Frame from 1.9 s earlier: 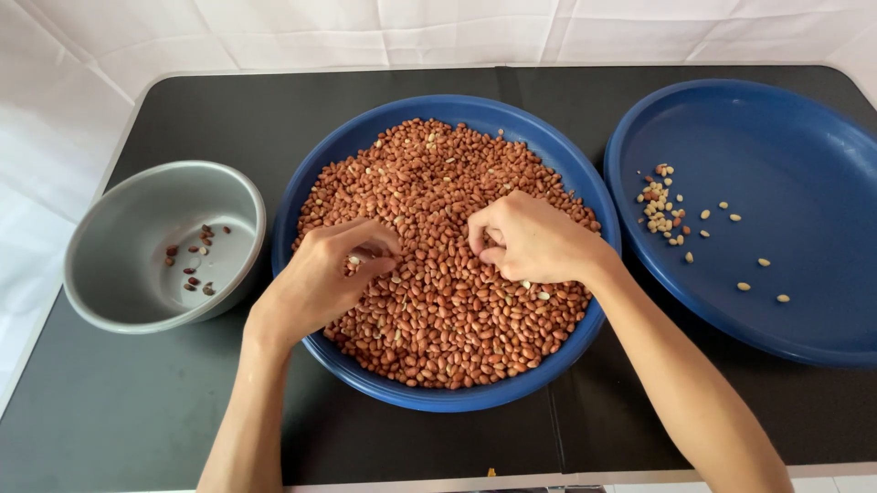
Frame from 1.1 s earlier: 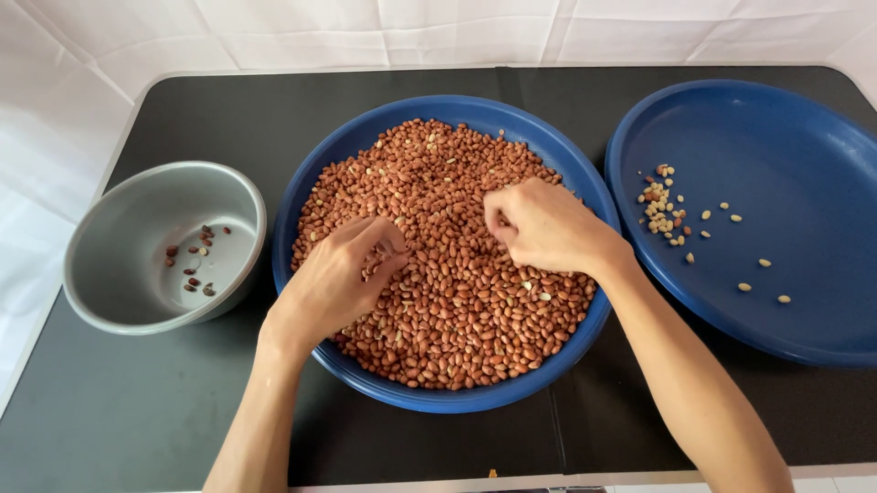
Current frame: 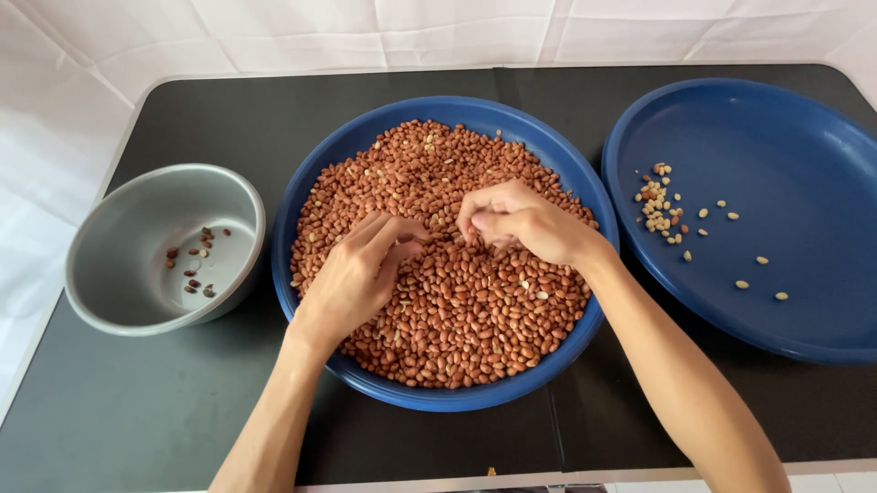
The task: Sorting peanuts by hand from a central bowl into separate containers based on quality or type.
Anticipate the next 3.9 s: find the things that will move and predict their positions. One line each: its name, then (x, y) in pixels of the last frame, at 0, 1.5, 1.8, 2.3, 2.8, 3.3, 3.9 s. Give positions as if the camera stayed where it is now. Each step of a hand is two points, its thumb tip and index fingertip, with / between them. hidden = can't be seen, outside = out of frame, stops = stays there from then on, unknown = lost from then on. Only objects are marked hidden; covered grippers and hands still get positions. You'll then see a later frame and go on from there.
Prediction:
peanut: (426, 238) (438, 248) (430, 256) (468, 242) (628, 145) hidden hidden
left hand: (416, 245)/(427, 239) (437, 259)/(437, 249) (447, 267)/(429, 259) (465, 279)/(431, 267) (441, 262)/(446, 255) (424, 249)/(441, 260) (393, 231)/(403, 229)
right hand: (478, 221)/(463, 244) (438, 251)/(432, 253) (435, 266)/(433, 275) (469, 244)/(469, 263) (630, 155)/(628, 172) (652, 165)/(637, 171) (484, 286)/(456, 235)

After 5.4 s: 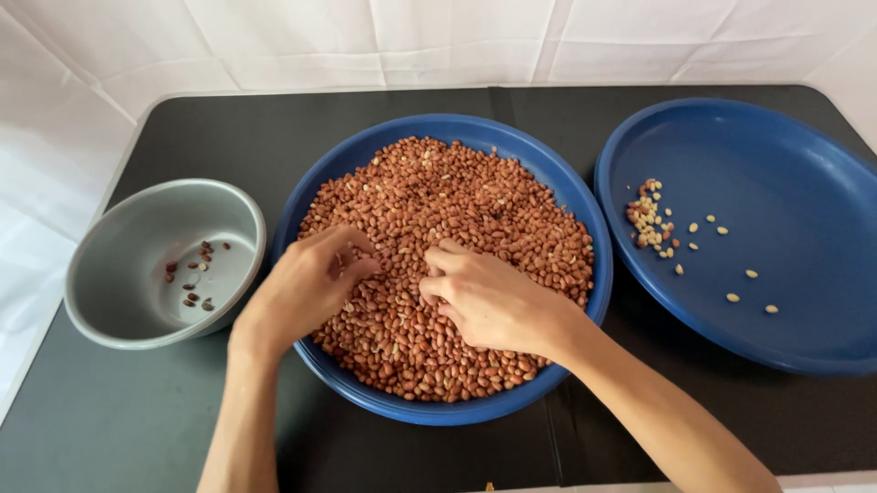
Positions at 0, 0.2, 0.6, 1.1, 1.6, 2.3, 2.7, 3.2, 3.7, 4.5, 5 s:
peanut: hidden hidden hidden (480, 232) (487, 224) (489, 247) (577, 184) hidden hidden hidden hidden
left hand: (373, 258)/(376, 246) (392, 322)/(389, 287) (387, 303)/(397, 294) (371, 266)/(378, 265) (381, 272)/(384, 265) (366, 256)/(379, 258) (371, 253)/(388, 261) (382, 253)/(392, 257) (377, 252)/(387, 233) (394, 247)/(404, 244) (373, 241)/(387, 247)
right hand: (449, 310)/(433, 302) (453, 301)/(442, 298) (464, 271)/(446, 273) (485, 233)/(469, 231) (494, 224)/(480, 226) (492, 252)/(487, 256) (581, 189)/(581, 190) (601, 177)/(594, 165) (420, 344)/(382, 318) (471, 224)/(457, 226) (420, 334)/(403, 328)

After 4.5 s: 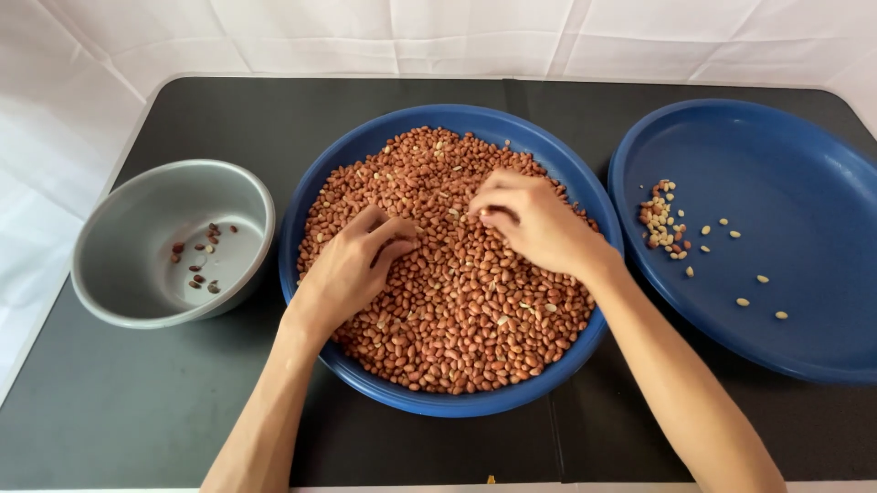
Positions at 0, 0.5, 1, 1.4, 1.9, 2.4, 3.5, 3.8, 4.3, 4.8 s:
peanut: hidden hidden hidden hidden hidden hidden hidden (471, 264) (490, 277) (488, 270)
left hand: (406, 238)/(416, 236) (385, 232)/(399, 238) (391, 240)/(397, 239) (396, 257)/(417, 243) (380, 318)/(394, 299) (423, 274)/(431, 269) (411, 283)/(454, 269) (449, 264)/(480, 268) (480, 282)/(496, 269) (475, 275)/(494, 262)
right hand: (485, 219)/(469, 220) (430, 327)/(412, 320) (461, 296)/(420, 294) (457, 254)/(440, 256) (463, 250)/(448, 253) (467, 246)/(450, 249) (542, 261)/(526, 257) (518, 267)/(499, 245) (489, 286)/(479, 253) (488, 277)/(481, 259)

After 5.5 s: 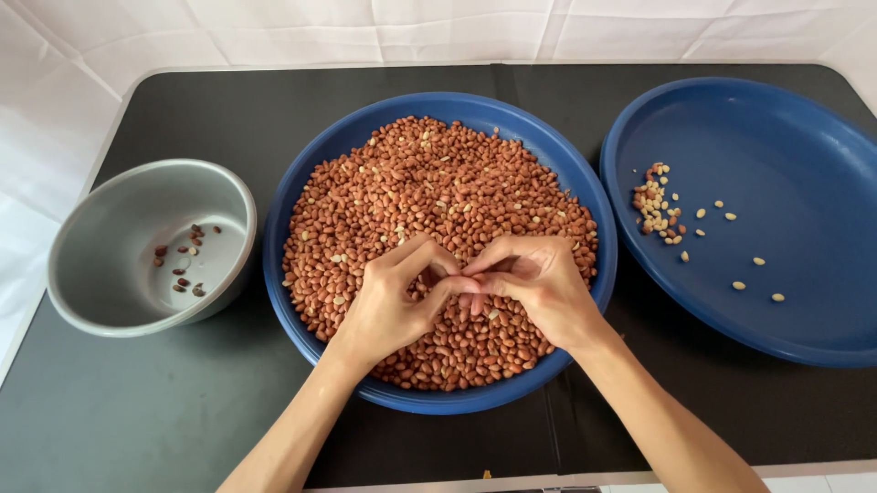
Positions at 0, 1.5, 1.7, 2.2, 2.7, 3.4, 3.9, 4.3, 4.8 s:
peanut: (473, 278) (554, 221) (662, 188) hidden hidden hidden hidden hidden hidden
left hand: (478, 284)/(458, 282) (475, 267)/(467, 276) (482, 270)/(473, 276) (495, 308)/(492, 311) (479, 301)/(482, 297) (472, 305)/(474, 296) (449, 278)/(457, 271) (448, 299)/(455, 276) (418, 266)/(428, 258)
right hand: (468, 284)/(459, 275) (555, 222)/(552, 211) (657, 207)/(658, 189) (674, 181)/(658, 161) (553, 218)/(538, 197) (505, 295)/(495, 306) (518, 250)/(508, 264) (511, 249)/(505, 260) (492, 275)/(487, 283)

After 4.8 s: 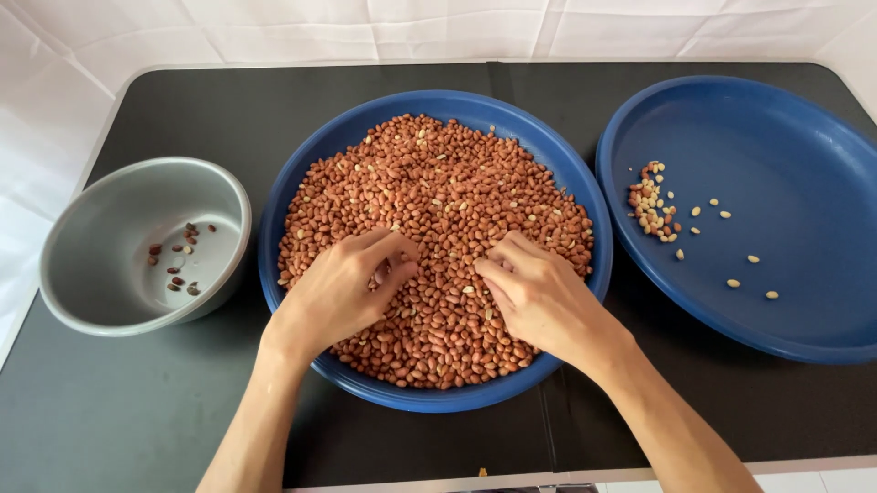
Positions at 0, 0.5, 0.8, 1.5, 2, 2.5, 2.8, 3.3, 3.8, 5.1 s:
peanut: hidden (493, 258) (480, 275) (465, 288) (626, 187) hidden hidden hidden hidden hidden
left hand: (412, 266)/(422, 257) (451, 305)/(453, 296) (453, 301)/(454, 293) (460, 294)/(468, 264) (454, 271)/(453, 264) (517, 340)/(538, 313) (506, 331)/(510, 319) (508, 326)/(507, 318) (479, 303)/(493, 302) (492, 329)/(508, 331)
right hand: (486, 274)/(481, 282) (502, 261)/(487, 264) (484, 276)/(472, 278) (469, 294)/(453, 287) (627, 185)/(625, 185) (593, 211)/(586, 210) (562, 301)/(535, 282) (534, 301)/(511, 293) (542, 278)/(520, 274) (545, 304)/(530, 307)

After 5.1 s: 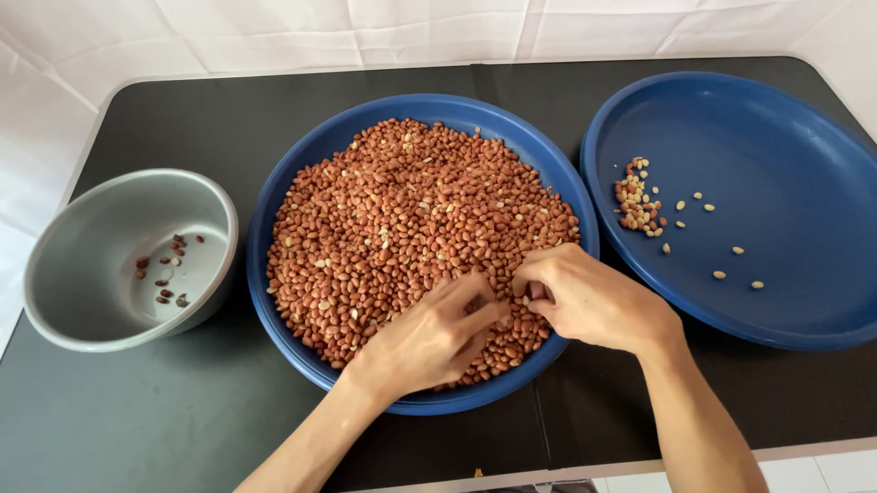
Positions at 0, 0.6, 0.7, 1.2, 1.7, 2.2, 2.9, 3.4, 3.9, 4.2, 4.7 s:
peanut: hidden (518, 292) (498, 292) (470, 269) (464, 268) (542, 207) hidden hidden hidden hidden hidden
left hand: (482, 330)/(498, 330) (475, 320)/(497, 326) (467, 301)/(489, 310) (462, 289)/(478, 281) (453, 280)/(456, 277) (454, 281)/(451, 271) (397, 248)/(395, 245) (351, 232)/(354, 233) (380, 242)/(386, 228) (387, 249)/(403, 239) (372, 244)/(404, 235)
right hand: (533, 303)/(519, 306) (525, 292)/(504, 291) (503, 289)/(485, 289) (468, 276)/(460, 261) (471, 272)/(457, 265) (544, 210)/(540, 211) (569, 185)/(556, 175) (497, 180)/(476, 178) (492, 220)/(473, 221) (481, 237)/(457, 245) (481, 223)/(453, 231)

